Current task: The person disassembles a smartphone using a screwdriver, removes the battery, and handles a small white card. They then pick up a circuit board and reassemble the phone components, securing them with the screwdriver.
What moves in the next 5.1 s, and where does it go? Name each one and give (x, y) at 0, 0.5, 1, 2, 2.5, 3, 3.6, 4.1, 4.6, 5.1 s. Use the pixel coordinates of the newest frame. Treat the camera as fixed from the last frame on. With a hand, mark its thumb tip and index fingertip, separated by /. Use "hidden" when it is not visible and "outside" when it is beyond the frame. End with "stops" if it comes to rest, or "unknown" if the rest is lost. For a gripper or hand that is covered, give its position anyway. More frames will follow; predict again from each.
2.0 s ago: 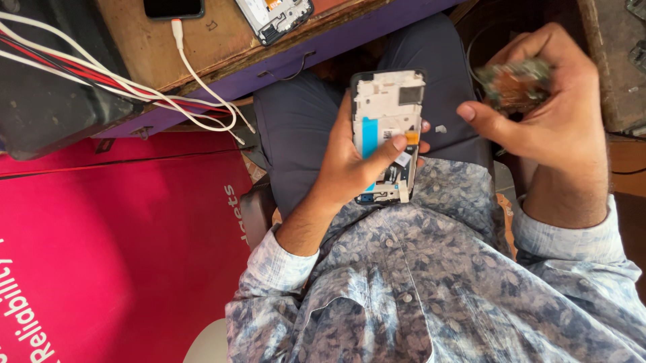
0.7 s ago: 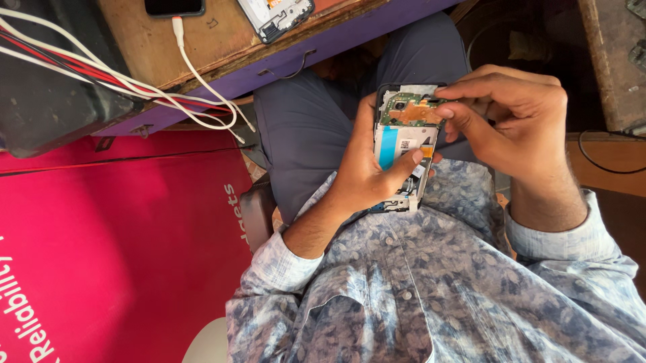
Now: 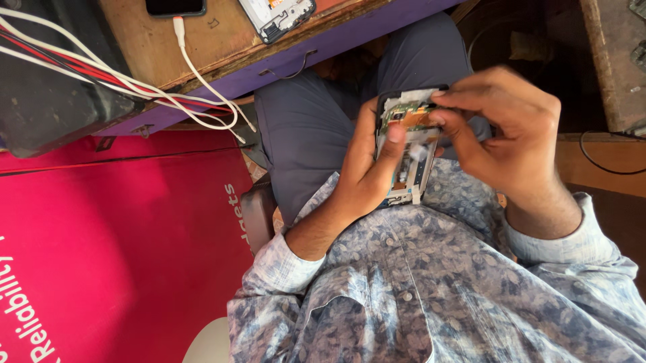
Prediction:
smartphone display and frame: (408, 151) (409, 157) (405, 157) (324, 112) (325, 112) (364, 133) (392, 145) (406, 151) (418, 164) (425, 169)
green circuit board with copper shield: (412, 117) (412, 125) (405, 120) (288, 81) (292, 83) (355, 94) (393, 116) (408, 155) (422, 170) (429, 174)
left hand: (401, 133)/(403, 107) (387, 135)/(403, 123) (393, 135)/(401, 115) (290, 98)/(295, 74) (296, 100)/(295, 75) (349, 112)/(354, 91) (404, 143)/(385, 108) (408, 161)/(393, 136) (415, 176)/(407, 150) (418, 176)/(413, 152)
right hand: (436, 111)/(441, 95) (441, 125)/(443, 113) (439, 122)/(436, 110) (407, 144)/(396, 132) (397, 153)/(402, 145) (419, 131)/(427, 113) (416, 132)/(425, 123) (429, 148)/(447, 117) (433, 162)/(450, 127) (438, 172)/(450, 133)

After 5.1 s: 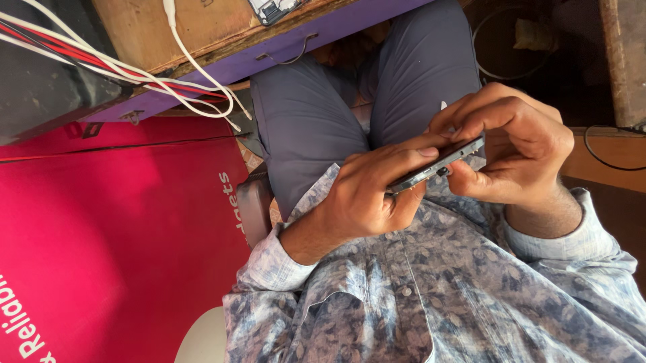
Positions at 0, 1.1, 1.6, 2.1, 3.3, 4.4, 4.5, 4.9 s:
smartphone display and frame: (434, 165) (370, 113) (365, 102) (361, 96) (359, 88) (391, 113) (404, 118) (419, 124)
green circuit board with copper shield: (438, 171) (355, 71) (346, 58) (339, 55) (342, 46) (392, 79) (406, 90) (427, 108)
white phone battery: hidden hidden hidden (509, 8) (372, 111) (393, 138) (402, 143) (405, 152)
left hand: (426, 173)/(422, 148) (361, 91)/(363, 61) (356, 94)/(377, 57) (368, 92)/(371, 57) (364, 92)/(351, 51) (402, 121)/(395, 86) (411, 129)/(403, 96) (424, 144)/(413, 109)
right hand: (448, 169)/(461, 129) (418, 55)/(425, 29) (407, 16)/outside outside (395, 156)/(388, 110) (455, 109)/(467, 80) (449, 113)/(460, 76) (437, 126)/(452, 98)

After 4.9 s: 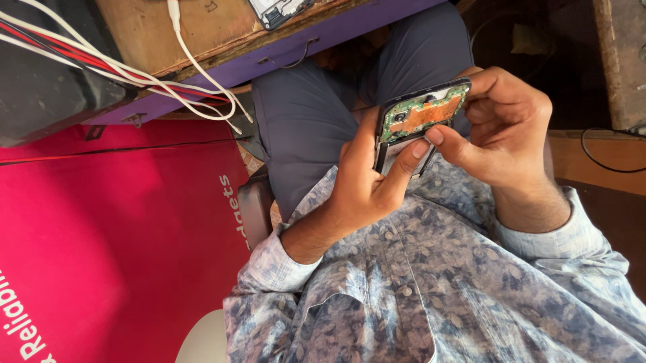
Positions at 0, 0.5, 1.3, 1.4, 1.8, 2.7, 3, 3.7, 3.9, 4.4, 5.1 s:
smartphone display and frame: (416, 128) (427, 131) (414, 133) (393, 122) (367, 132) (391, 177) (385, 179) (384, 177) (379, 179) (370, 182) (356, 180)
green circuit board with copper shield: (424, 113) (437, 122) (420, 103) (383, 81) (358, 94) (412, 135) (407, 138) (405, 138) (402, 141) (389, 140) (376, 138)
white phone battery: (402, 156) (406, 160) (413, 161) (403, 144) (385, 143) (397, 187) (398, 192) (403, 191) (404, 191) (392, 195) (375, 198)
left hand: (421, 148)/(410, 113) (428, 154)/(419, 114) (422, 139)/(411, 106) (400, 117)/(395, 81) (327, 109)/(378, 93) (401, 200)/(397, 126) (399, 202)/(383, 123) (412, 202)/(382, 130) (403, 197)/(383, 135) (381, 201)/(380, 131) (361, 197)/(380, 142)
right hand: (434, 131)/(449, 102) (436, 132)/(449, 114) (425, 124)/(437, 85) (419, 126)/(454, 50) (374, 189)/(385, 123) (423, 166)/(433, 119) (419, 160)/(420, 116) (409, 146)/(400, 123) (416, 137)/(403, 120) (470, 84)/(452, 64) (456, 88)/(442, 75)

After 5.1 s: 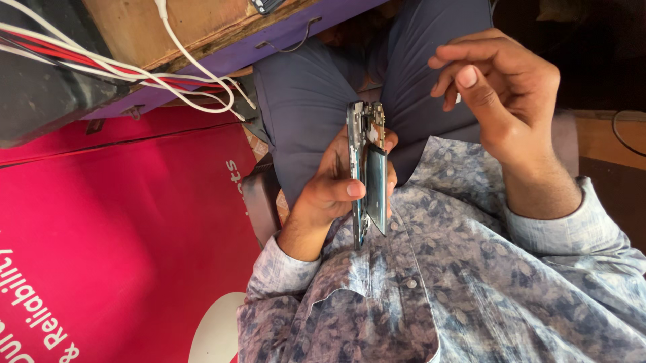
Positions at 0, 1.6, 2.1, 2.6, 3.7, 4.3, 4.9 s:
smartphone display and frame: (356, 169) (347, 148) (345, 149) (349, 148) (359, 151) (363, 152) (377, 156)
green circuit board with copper shield: (376, 125) (359, 105) (357, 104) (364, 104) (375, 107) (383, 109) (400, 110)
white phone battery: (376, 189) (375, 156) (376, 154) (380, 153) (389, 150) (392, 154) (402, 158)
thin metal pry tool: hidden hidden hidden hidden (495, 91) (500, 72) (472, 67)
left hand: (361, 188)/(382, 129) (373, 165)/(345, 98) (373, 166)/(341, 100) (380, 165)/(344, 100) (399, 164)/(352, 107) (400, 170)/(355, 105) (409, 182)/(370, 111)

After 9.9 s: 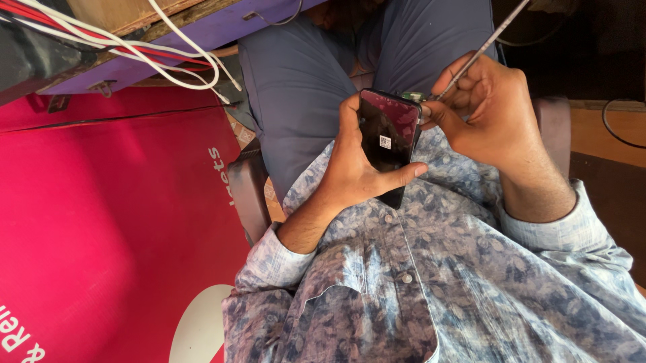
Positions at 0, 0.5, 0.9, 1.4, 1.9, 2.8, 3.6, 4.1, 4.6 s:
smartphone display and frame: (389, 145) (389, 145) (388, 146) (389, 146) (389, 146) (391, 146) (385, 147) (373, 126) (367, 126)
green circuit board with copper shield: (413, 98) (413, 98) (413, 99) (413, 100) (413, 100) hidden (406, 97) (393, 70) (392, 76)
thin metal pry tool: (481, 51) (482, 52) (484, 52) (483, 52) (483, 53) (478, 54) (472, 49) (459, 13) (499, 7)
left hand: (422, 172)/(379, 99) (422, 174)/(379, 99) (422, 174)/(379, 100) (423, 174)/(379, 102) (424, 172)/(378, 102) (426, 172)/(379, 107) (418, 167)/(383, 105) (407, 147)/(373, 79) (402, 143)/(369, 73)
right hand: (432, 103)/(441, 88) (432, 105)/(441, 88) (430, 106)/(442, 89) (431, 107)/(441, 89) (431, 107)/(442, 89) (432, 109)/(438, 94) (425, 107)/(434, 90) (413, 79)/(423, 59) (434, 53)/(451, 38)

